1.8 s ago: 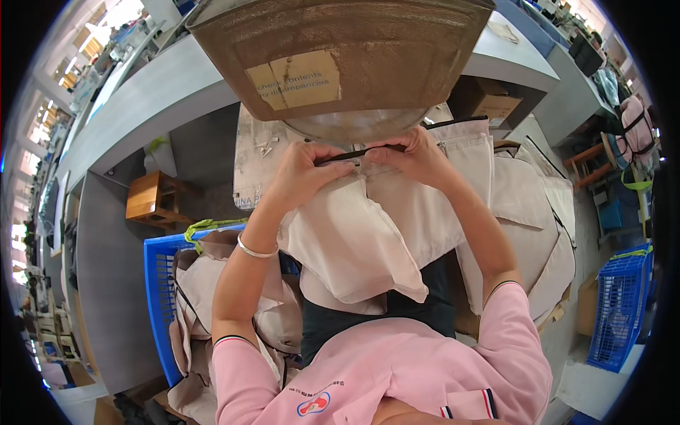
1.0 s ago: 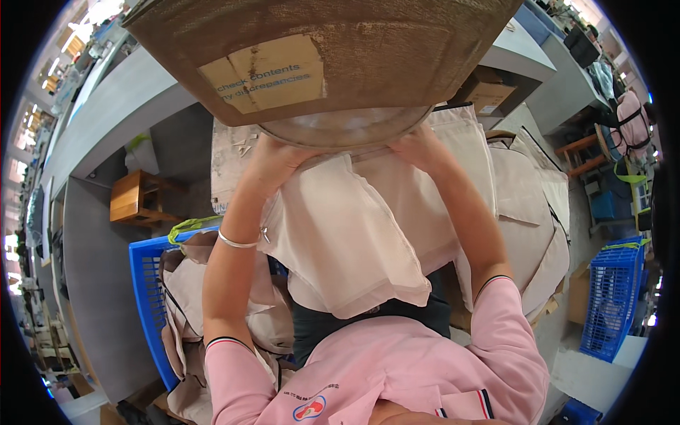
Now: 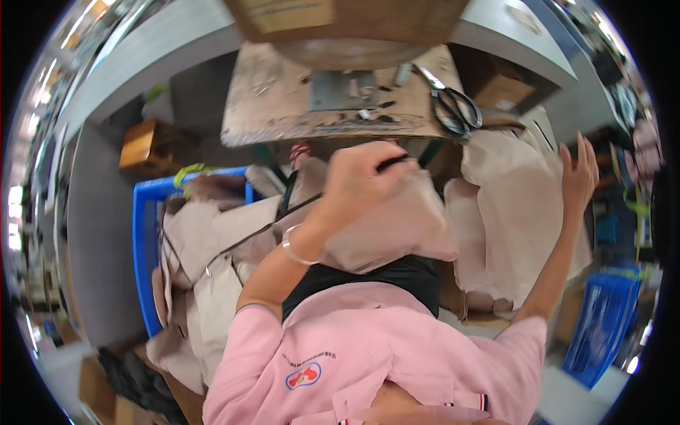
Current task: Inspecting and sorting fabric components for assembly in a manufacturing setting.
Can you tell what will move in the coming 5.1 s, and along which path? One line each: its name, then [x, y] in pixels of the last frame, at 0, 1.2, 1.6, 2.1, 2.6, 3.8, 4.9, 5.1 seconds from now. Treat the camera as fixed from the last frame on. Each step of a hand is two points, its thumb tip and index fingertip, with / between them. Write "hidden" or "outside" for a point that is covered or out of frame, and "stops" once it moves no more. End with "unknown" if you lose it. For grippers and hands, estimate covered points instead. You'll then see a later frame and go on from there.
beige fabric panel with black trim: [388, 223] [555, 271] [459, 236] [439, 200] [415, 158] [427, 135] [536, 211] [536, 211]
beige fabric panel with black trim: hidden [356, 275] [393, 311] [335, 223] [319, 169] [308, 163] [429, 159] [462, 141]
beige fabric panel with black trim: hidden [276, 272] [276, 272] [276, 272] [276, 272] [276, 272] [276, 272] [350, 229]
left hand: [409, 168]/[401, 156] [459, 297]/[454, 287] [434, 303]/[425, 301] [363, 167]/[358, 146] [346, 109]/[348, 94] [291, 72]/[298, 71] [367, 159]/[364, 127] [345, 184]/[337, 168]
right hand: [568, 143]/[579, 131] [573, 251]/[567, 236] [432, 319]/[436, 275] [419, 152]/[409, 143] [375, 95]/[368, 80] [424, 68]/[423, 62] [370, 169]/[373, 166] [399, 135]/[406, 130]

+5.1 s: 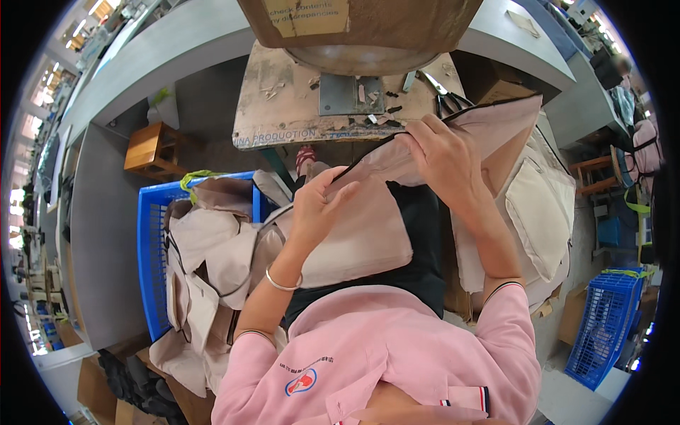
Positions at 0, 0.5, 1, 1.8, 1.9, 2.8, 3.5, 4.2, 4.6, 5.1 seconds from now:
beige fabric panel with black trim: [467, 143] [436, 135] [432, 128] [537, 156] [557, 161] [542, 188] [542, 188] [542, 188] [542, 188] hidden
beige fabric panel with black trim: [356, 234] [339, 202] [338, 201] [367, 207] [372, 203] [415, 191] [427, 137] [420, 131] [466, 122] [527, 212]
beige fabric panel with black trim: hidden hidden hidden hidden hidden [264, 195] [328, 144] [327, 136] [321, 138] [372, 161]
left hand: [355, 186]/[346, 172] [343, 112]/[342, 105] [342, 94]/[340, 80] [360, 135]/[349, 136] [384, 140]/[368, 139] [346, 206]/[347, 170] [348, 106]/[354, 107] [340, 82]/[344, 74] [319, 101]/[326, 103] [385, 143]/[384, 137]
right hand: [408, 138]/[414, 134] [408, 83]/[413, 80] [417, 79]/[423, 77] [566, 100]/[575, 111] [581, 100]/[589, 111] [400, 181]/[413, 180] [431, 86]/[433, 84] [429, 77]/[430, 73] [475, 106]/[485, 107] [576, 150]/[583, 148]

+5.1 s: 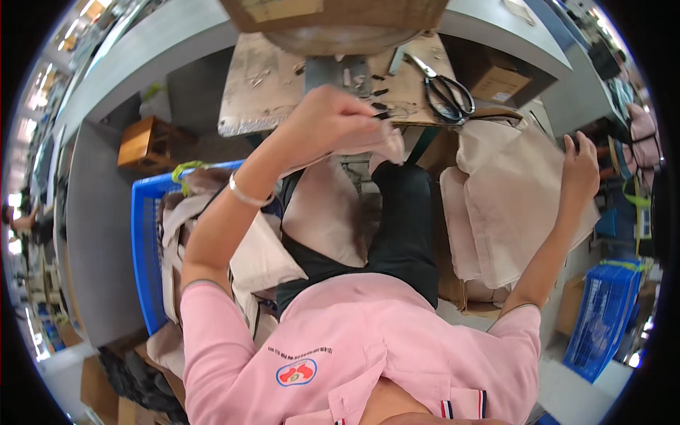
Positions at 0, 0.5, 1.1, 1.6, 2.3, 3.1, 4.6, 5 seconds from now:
beige fabric panel with black trim: [356, 143] [439, 168] [441, 134] [419, 207] [530, 149] stops
beige fabric panel with black trim: [260, 255] [260, 255] [328, 197] [308, 241] [305, 274] [429, 192] [471, 181] [492, 213]
beige fabric panel with black trim: hidden hidden [209, 213] [209, 213] [209, 213] [306, 211] [282, 237] [307, 256]
left hand: [369, 125]/[369, 120] [416, 153]/[422, 130] [345, 123]/[345, 111] [350, 195]/[362, 189] [330, 231]/[341, 210] [328, 131]/[331, 124] [309, 176]/[316, 168] [342, 230]/[346, 226]
right hand: [572, 135]/[579, 133] [351, 163]/[346, 143] [425, 100]/[429, 90] [429, 257]/[407, 250] [412, 230]/[411, 219] [370, 136]/[377, 118] [445, 138]/[446, 122] [486, 189]/[504, 175]

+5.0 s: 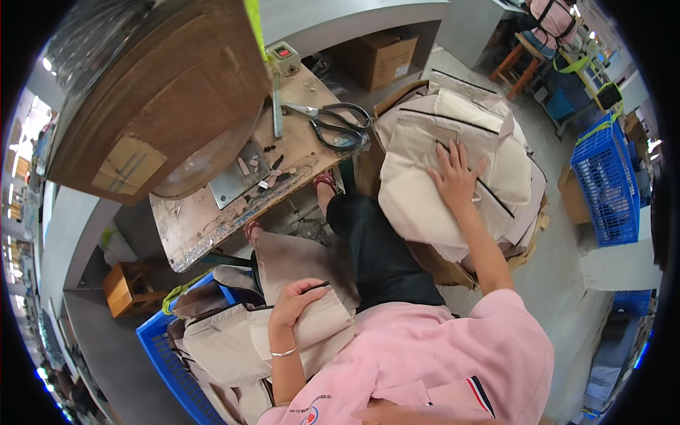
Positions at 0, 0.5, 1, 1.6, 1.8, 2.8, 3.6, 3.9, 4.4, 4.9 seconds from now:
beige fabric panel with black trim: [446, 191] [441, 173] [450, 142] [434, 146] stops
beige fabric panel with black trim: [313, 319] [312, 321] [316, 321] [318, 312] [348, 293] [316, 282] [409, 269] [344, 219] [321, 194] [315, 187]
beige fabric panel with black trim: [225, 342] [225, 342] [225, 342] [225, 342] [225, 342] [273, 403] [274, 385] [268, 302] [271, 271] [276, 257]
left hand: [321, 291]/[323, 284] [323, 287]/[324, 281] [328, 285]/[329, 280] [347, 253]/[345, 246] [323, 271]/[321, 263] [364, 351]/[367, 353] [340, 274]/[341, 258] [266, 204]/[265, 197] [233, 182]/[232, 173] [207, 179]/[206, 169]
right hand: [430, 172]/[438, 148] [450, 128]/[449, 114] [417, 153]/[415, 127] [382, 247]/[366, 230] [378, 250]/[373, 248] [366, 333]/[342, 318] [375, 223]/[355, 222] [297, 179]/[285, 170] [258, 162]/[252, 158] [256, 148]/[245, 136]

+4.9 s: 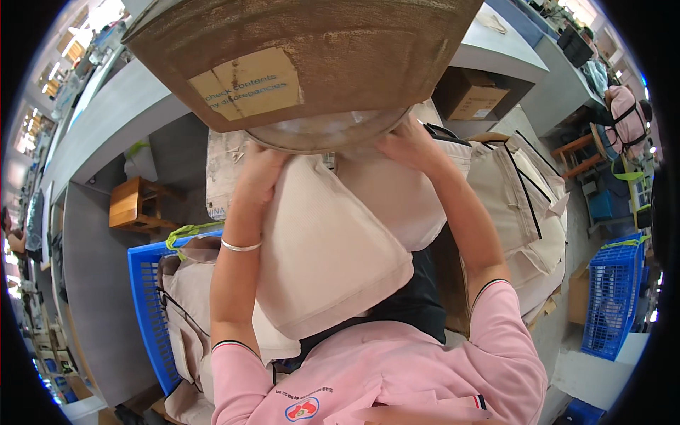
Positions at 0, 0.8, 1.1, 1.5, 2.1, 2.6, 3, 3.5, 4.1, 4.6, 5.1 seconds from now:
beige fabric panel with black trim: [402, 197] [528, 263] [520, 282] [535, 273] [535, 273] [535, 273] [535, 273] [535, 273] hidden hidden hidden
beige fabric panel with black trim: [327, 244] [346, 320] [409, 314] [363, 316] [418, 300] [415, 279] [409, 195] [408, 191] [459, 217] [504, 232] [504, 232]
beige fabric panel with black trim: [250, 303] [250, 303] [250, 303] [250, 303] [295, 317] [311, 287] [306, 245] [307, 239] [304, 284] [347, 300] [423, 290]
beige fabric panel with black trim: hidden hidden hidden hidden hidden hidden hidden hidden hidden [238, 322] [255, 350]
left hand: [291, 138]/[291, 127] [344, 239]/[349, 233] [422, 243]/[424, 237] [411, 244]/[413, 233] [336, 291]/[338, 282] [367, 218]/[366, 210] [323, 154]/[326, 147] [314, 145]/[312, 128] [312, 211]/[314, 207] [431, 237]/[430, 227] [326, 279]/[324, 275]
right hand: [360, 133]/[352, 115] [568, 213]/[578, 204] [533, 253]/[553, 249] [422, 275]/[413, 266] [487, 227]/[493, 207] [395, 222]/[394, 204] [347, 148]/[346, 139] [350, 138]/[344, 125] [439, 176]/[435, 171] [495, 204]/[496, 178] [483, 213]/[481, 203]

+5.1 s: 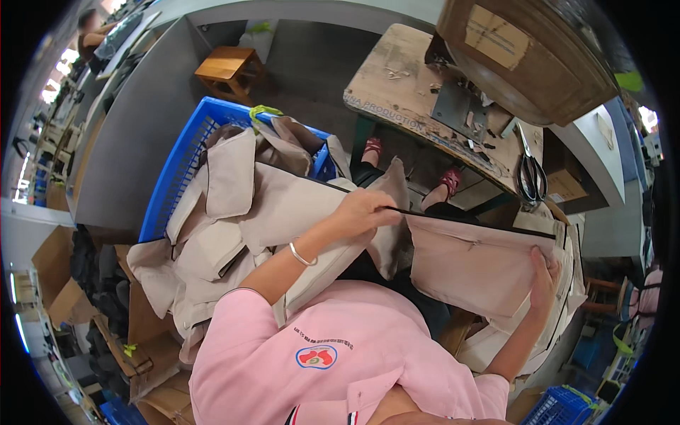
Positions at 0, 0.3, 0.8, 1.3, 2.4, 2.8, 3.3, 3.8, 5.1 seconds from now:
beige fabric panel with black trim: [478, 266] [514, 289] [542, 192] [531, 167] [553, 278] [561, 273] [561, 273] [561, 273] hidden
beige fabric panel with black trim: [303, 228] [363, 224] [425, 177] [427, 153] [436, 206] [441, 235] [496, 241] [546, 216] [543, 214]
beige fabric panel with black trim: hidden hidden hidden hidden [340, 188] [340, 188] [381, 234] [444, 207] [416, 186]
left hand: [398, 215]/[395, 212] [486, 279]/[485, 273] [465, 148]/[464, 146] [464, 115]/[465, 111] [482, 186]/[485, 180] [501, 222]/[505, 212] [419, 218]/[424, 215] [472, 170]/[468, 167] [462, 157]/[462, 148]
right hand: [534, 250]/[535, 243] [541, 248]/[553, 227] [490, 166]/[495, 153] [486, 126]/[487, 114] [608, 224]/[610, 226] [491, 247]/[491, 232] [539, 231]/[554, 215] [496, 184]/[505, 174] [574, 188]/[577, 185]

